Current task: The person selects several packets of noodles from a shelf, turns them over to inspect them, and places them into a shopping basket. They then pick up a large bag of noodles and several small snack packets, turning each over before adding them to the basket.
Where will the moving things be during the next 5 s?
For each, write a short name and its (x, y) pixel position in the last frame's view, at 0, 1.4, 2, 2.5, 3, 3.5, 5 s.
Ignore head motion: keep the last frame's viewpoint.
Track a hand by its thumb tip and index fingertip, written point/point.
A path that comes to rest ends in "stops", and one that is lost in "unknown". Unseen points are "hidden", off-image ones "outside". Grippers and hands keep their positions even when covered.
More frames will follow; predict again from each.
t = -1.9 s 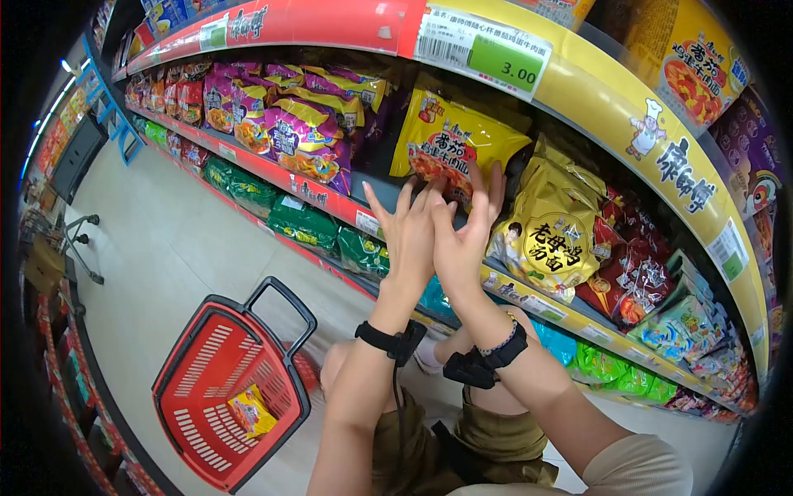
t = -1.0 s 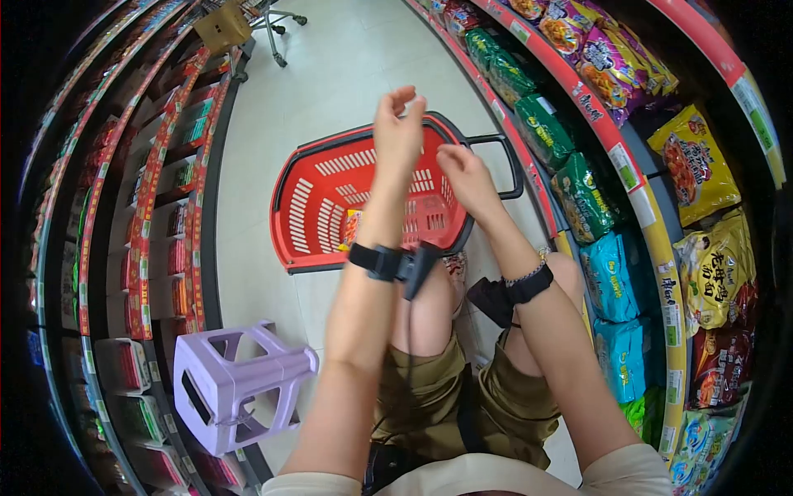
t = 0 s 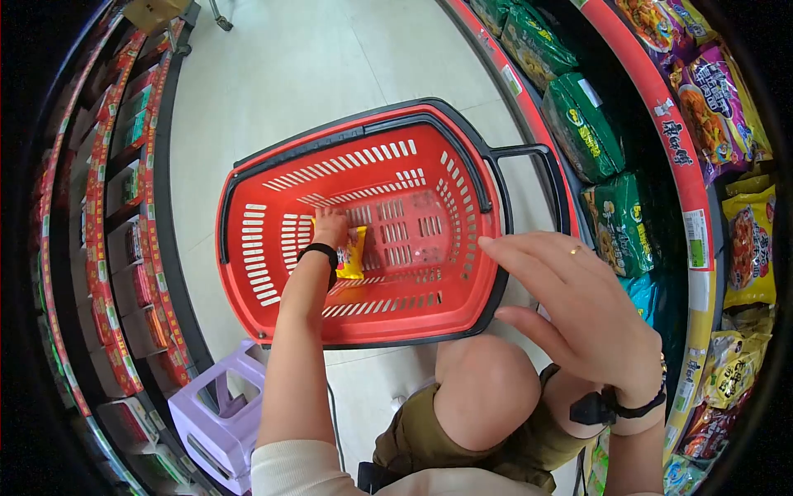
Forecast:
yellow noodle packet: (343, 250) (748, 320) (713, 372) (716, 378) (715, 352) (726, 334) (702, 361)
left hand: (342, 248)/(344, 218) (673, 194)/(669, 196) (665, 224)/(656, 215) (657, 216)/(647, 222) (673, 256)/(656, 237) (657, 215)/(645, 204) (601, 203)/(652, 175)
right hand: (515, 308)/(499, 240) (747, 277)/(740, 274) (744, 275)/(727, 268) (752, 269)/(744, 266) (749, 262)/(738, 260) (726, 263)/(712, 267) (758, 300)/(755, 292)

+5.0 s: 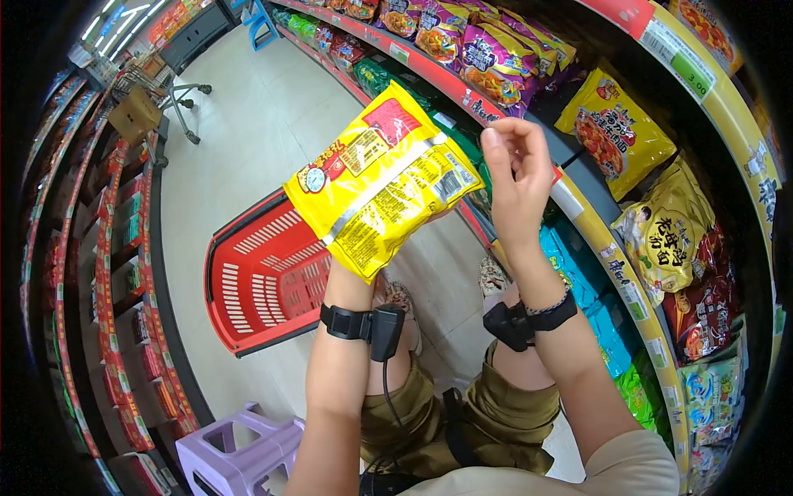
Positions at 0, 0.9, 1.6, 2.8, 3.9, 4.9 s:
yellow noodle packet: (384, 180) (382, 181) (570, 124) (612, 139) (607, 133) (607, 133)
red shopping basket: (273, 275) (273, 275) (273, 275) (273, 275) (311, 323) (403, 450)
left hand: (327, 164)/(384, 141) (323, 173)/(379, 145) (574, 144)/(542, 94) (589, 177)/(573, 128) (403, 311)/(351, 293) (448, 438)/(431, 428)
right hand: (488, 133)/(492, 133) (467, 165)/(462, 166) (616, 178)/(630, 160) (575, 155)/(617, 136) (462, 409)/(459, 390) (635, 489)/(635, 483)

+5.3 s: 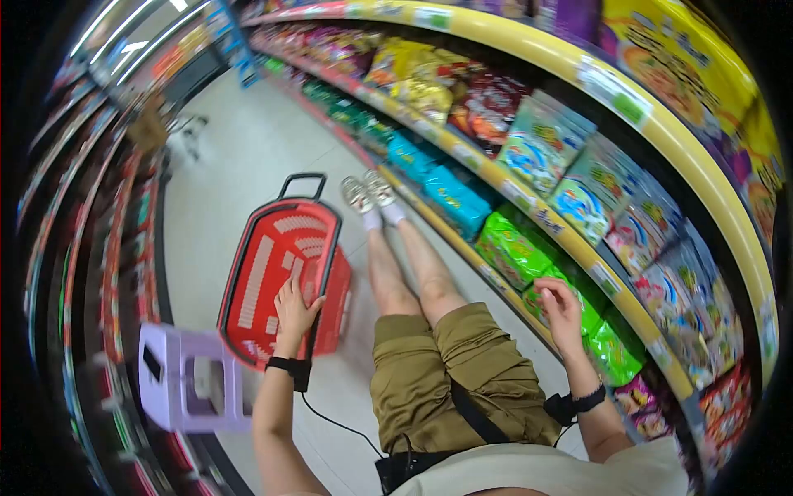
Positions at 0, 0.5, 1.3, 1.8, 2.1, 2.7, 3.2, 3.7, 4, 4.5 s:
red shopping basket: (285, 283) (295, 292) (313, 253) (318, 261) (335, 281) (366, 304) (384, 296) (385, 290) (385, 293) (375, 304)
green noodle multipack: (564, 301) (564, 301) (564, 301) (564, 301) (564, 301) (564, 301) (564, 301) (564, 300) (564, 314) (518, 323)
left hand: (323, 300)/(295, 275) (358, 354)/(345, 346) (373, 263)/(355, 268) (378, 271)/(360, 271) (402, 299)/(384, 295) (432, 343)/(422, 328) (466, 318)/(457, 300) (456, 343)/(443, 323) (455, 343)/(445, 326) (445, 352)/(435, 336)
right hand: (539, 293)/(533, 287) (531, 300)/(524, 296) (614, 297)/(624, 280) (600, 340)/(616, 319) (614, 391)/(626, 378) (611, 425)/(620, 415) (587, 317)/(593, 300) (575, 300)/(580, 296) (581, 317)/(588, 318) (546, 316)/(554, 314)

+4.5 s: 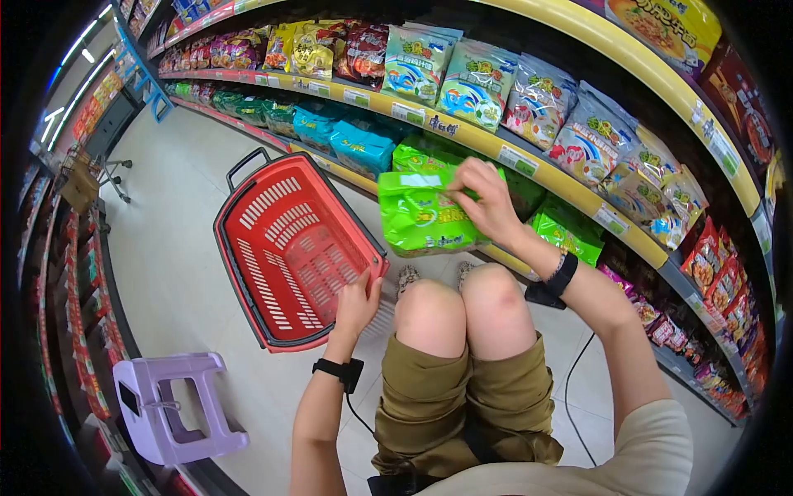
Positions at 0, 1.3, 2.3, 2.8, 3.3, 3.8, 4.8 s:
red shopping basket: (300, 250) (279, 248) stops
green noodle multipack: (431, 211) (526, 289) (512, 261) (529, 273) (520, 288) (463, 238) (467, 212)
left hand: (379, 278)/(366, 267) (507, 366)/(565, 377) (289, 474)/(285, 448) (473, 131)/(478, 132) (461, 213)/(477, 203) (404, 183)/(423, 187) (397, 173)/(408, 173)
right hand: (456, 192)/(462, 186) (617, 266)/(560, 247) (579, 283)/(551, 269) (586, 282)/(562, 263) (587, 274)/(565, 250) (518, 208)/(494, 205) (512, 262)/(515, 191)

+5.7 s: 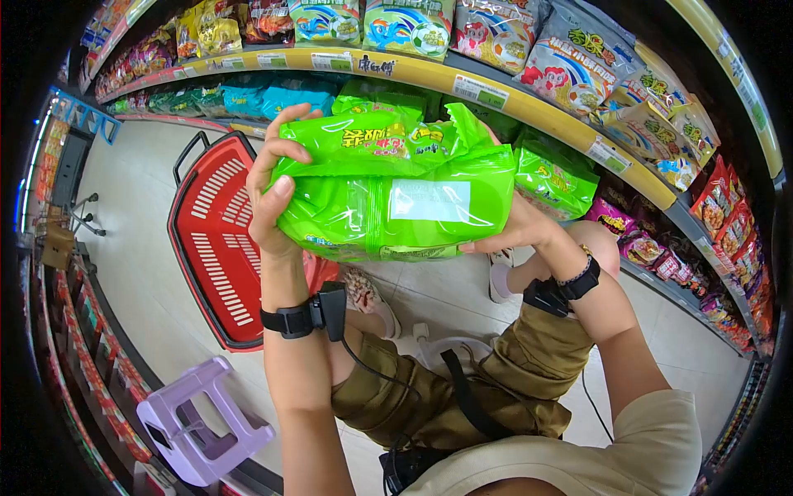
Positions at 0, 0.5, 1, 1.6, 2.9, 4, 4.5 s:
red shopping basket: (229, 244) (229, 244) (229, 244) (229, 244) (332, 224) (425, 234) (420, 251)
green noodle multipack: (394, 186) (394, 182) (389, 187) (404, 225) (515, 201) (485, 263) (485, 263)
left hand: (284, 184)/(309, 159) (288, 173)/(315, 155) (301, 154)/(316, 152) (422, 237)/(414, 229) (428, 307)/(422, 283) (463, 309)/(453, 276) (424, 362)/(443, 335)
right hand: (464, 254)/(463, 136) (461, 246)/(460, 139) (460, 241)/(461, 128) (414, 194)/(416, 223) (555, 180)/(540, 189) (468, 212)/(478, 217) (561, 185)/(564, 164)

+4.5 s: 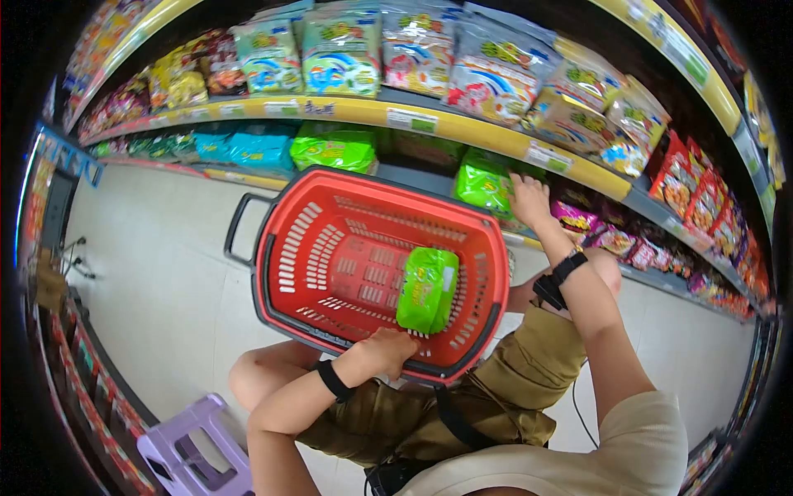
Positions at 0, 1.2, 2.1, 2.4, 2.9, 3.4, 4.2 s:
red shopping basket: (378, 275) (390, 286) (388, 291) (392, 287) stops
green noodle multipack: (493, 186) (497, 197) (477, 201) (442, 270) (424, 266) (403, 239) (401, 254)
left hand: (393, 379)/(411, 352) (386, 393)/(409, 363) (386, 398)/(408, 368) (427, 377)/(435, 342) (341, 267)/(393, 258) (315, 287)/(344, 249) (324, 244)/(357, 235)
right hand: (512, 195)/(513, 174) (505, 189)/(509, 189) (487, 218)/(495, 215) (512, 238)/(523, 239) (486, 254)/(490, 246) (479, 238)/(449, 225) (444, 255)/(419, 252)

